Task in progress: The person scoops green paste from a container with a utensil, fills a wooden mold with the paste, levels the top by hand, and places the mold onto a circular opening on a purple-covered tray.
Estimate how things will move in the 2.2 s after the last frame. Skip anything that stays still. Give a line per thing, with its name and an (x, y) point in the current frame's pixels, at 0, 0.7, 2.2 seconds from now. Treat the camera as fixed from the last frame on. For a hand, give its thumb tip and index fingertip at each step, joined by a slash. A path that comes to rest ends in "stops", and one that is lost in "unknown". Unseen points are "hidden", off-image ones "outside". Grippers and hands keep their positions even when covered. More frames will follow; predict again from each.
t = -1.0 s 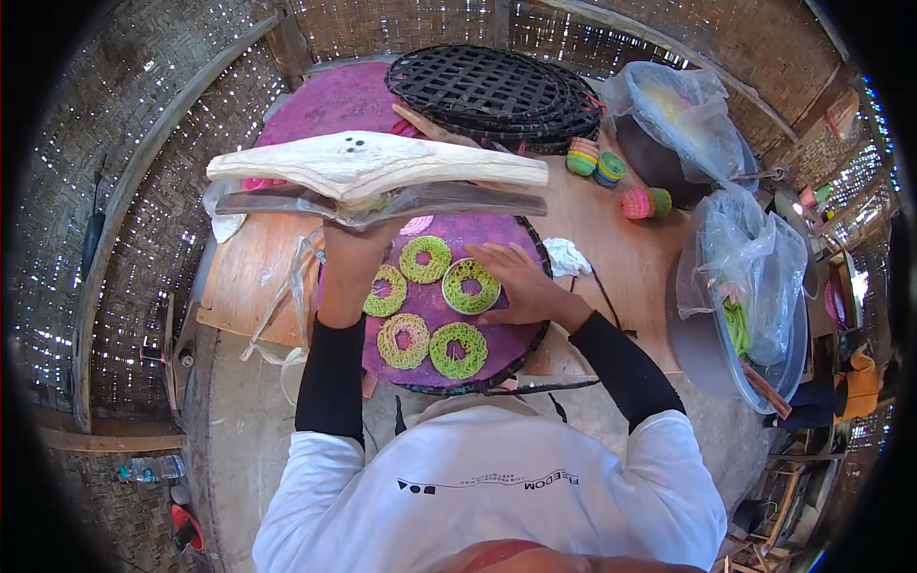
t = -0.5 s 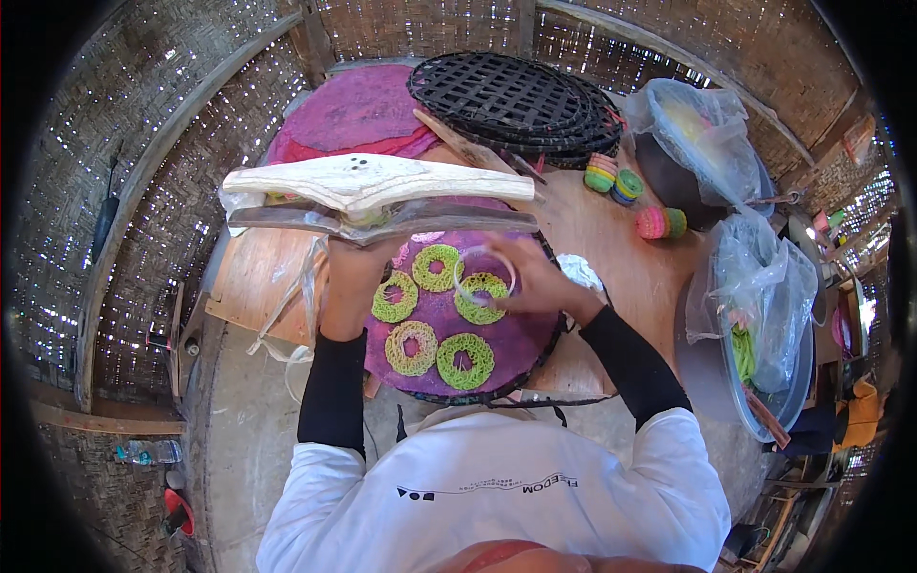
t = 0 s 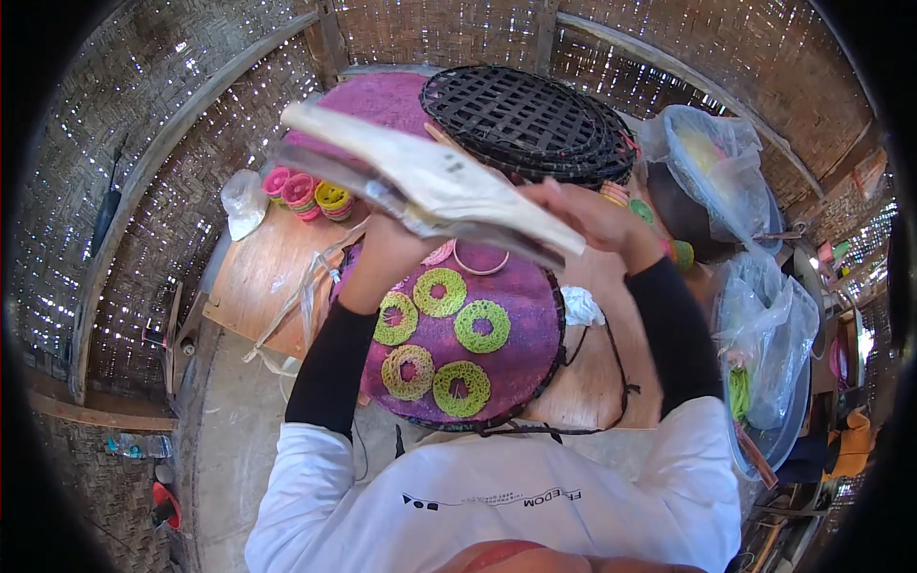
wooden dough press with long handles: (433, 186) (494, 208) (502, 201)
left hand: (460, 228)/(442, 187) (375, 131)/(409, 136) (363, 156)/(414, 143)
right hand: (542, 177)/(501, 200) (535, 218)/(544, 265) (540, 215)/(581, 246)

